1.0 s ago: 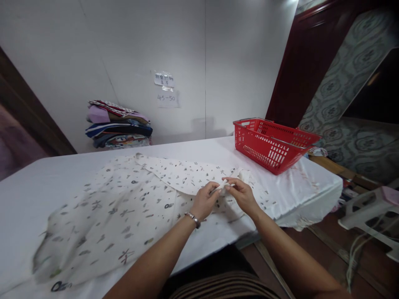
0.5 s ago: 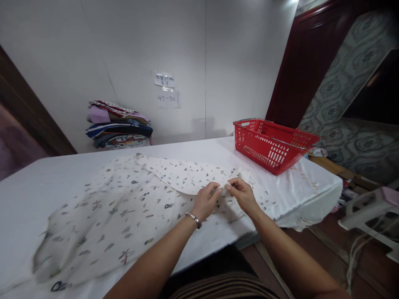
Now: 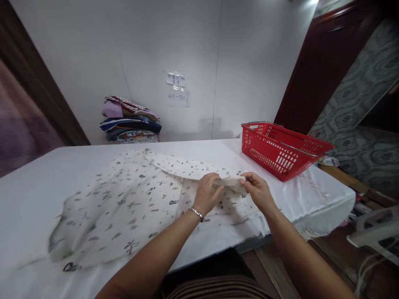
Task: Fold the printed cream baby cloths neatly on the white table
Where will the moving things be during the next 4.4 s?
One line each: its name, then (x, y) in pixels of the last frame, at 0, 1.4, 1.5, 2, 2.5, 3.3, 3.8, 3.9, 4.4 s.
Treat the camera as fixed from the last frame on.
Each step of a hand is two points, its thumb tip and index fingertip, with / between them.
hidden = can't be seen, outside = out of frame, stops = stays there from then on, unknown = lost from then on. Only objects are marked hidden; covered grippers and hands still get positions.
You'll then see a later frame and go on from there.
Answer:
printed cream baby cloth: (159, 197) (177, 202) (181, 204) (179, 207) (178, 207) (177, 213) (176, 212) (176, 211) (183, 197)
left hand: (221, 187)/(221, 179) (189, 177)/(190, 180) (190, 188)/(190, 190) (191, 182)/(199, 181) (184, 179)/(185, 182) (172, 200)/(180, 197) (173, 196)/(178, 196) (173, 193)/(177, 194) (166, 156)/(173, 149)
right hand: (241, 180)/(241, 178) (266, 175)/(265, 171) (264, 183)/(260, 180) (260, 210)/(253, 211) (260, 201)/(256, 198) (260, 203)/(257, 198) (259, 194)/(259, 189) (260, 191)/(260, 187) (279, 140)/(282, 139)

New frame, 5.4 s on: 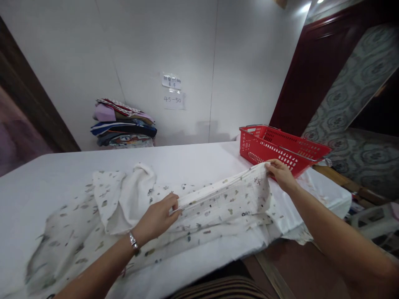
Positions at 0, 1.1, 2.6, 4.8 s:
printed cream baby cloth: (168, 230) (153, 217) (155, 219) (186, 218)
left hand: (179, 211)/(174, 213) (202, 203)/(196, 209) (202, 192)/(200, 197) (133, 199)/(135, 201)
right hand: (265, 164)/(266, 164) (263, 165)/(266, 165) (243, 176)/(238, 167) unknown

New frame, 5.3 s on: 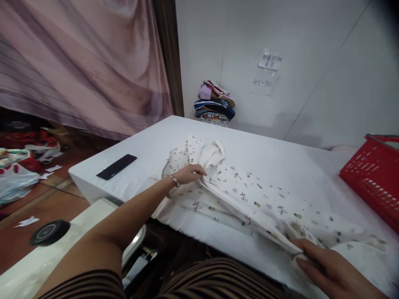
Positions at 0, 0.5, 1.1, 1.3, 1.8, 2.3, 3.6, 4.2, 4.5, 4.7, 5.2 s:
printed cream baby cloth: (246, 203) (242, 201) (240, 201) (240, 201) (246, 200) (246, 189) (238, 198) stops
left hand: (200, 176)/(206, 177) (203, 180)/(208, 174) (202, 180)/(212, 176) (205, 182)/(210, 178) (208, 152)/(210, 153) (225, 122)/(221, 124) (224, 176)/(227, 179) (248, 176)/(244, 178) (247, 177)/(244, 183) (246, 179)/(242, 185) (246, 180)/(240, 188)
right hand: (300, 263)/(286, 242) (313, 244)/(302, 233) (322, 239)/(309, 226) (321, 237)/(308, 225) (339, 212)/(328, 204) (393, 164)/(389, 165) (325, 197)/(315, 195) (325, 196)/(319, 196) (323, 197)/(317, 198) (324, 197)/(318, 198) (326, 199)/(318, 199)

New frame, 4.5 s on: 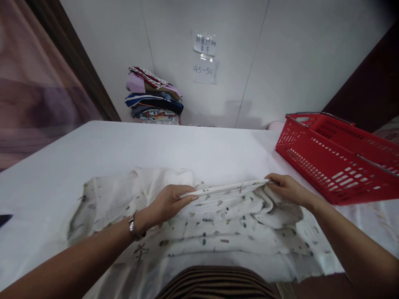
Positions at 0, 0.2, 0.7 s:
left hand: (195, 196)/(196, 201) (195, 200)/(194, 206) (193, 203)/(190, 212)

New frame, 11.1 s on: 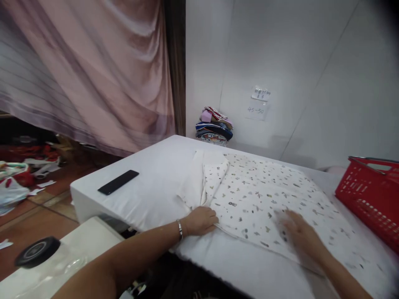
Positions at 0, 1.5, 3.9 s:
left hand: (215, 227)/(215, 225) (214, 176)/(214, 172) (154, 173)/(150, 175)

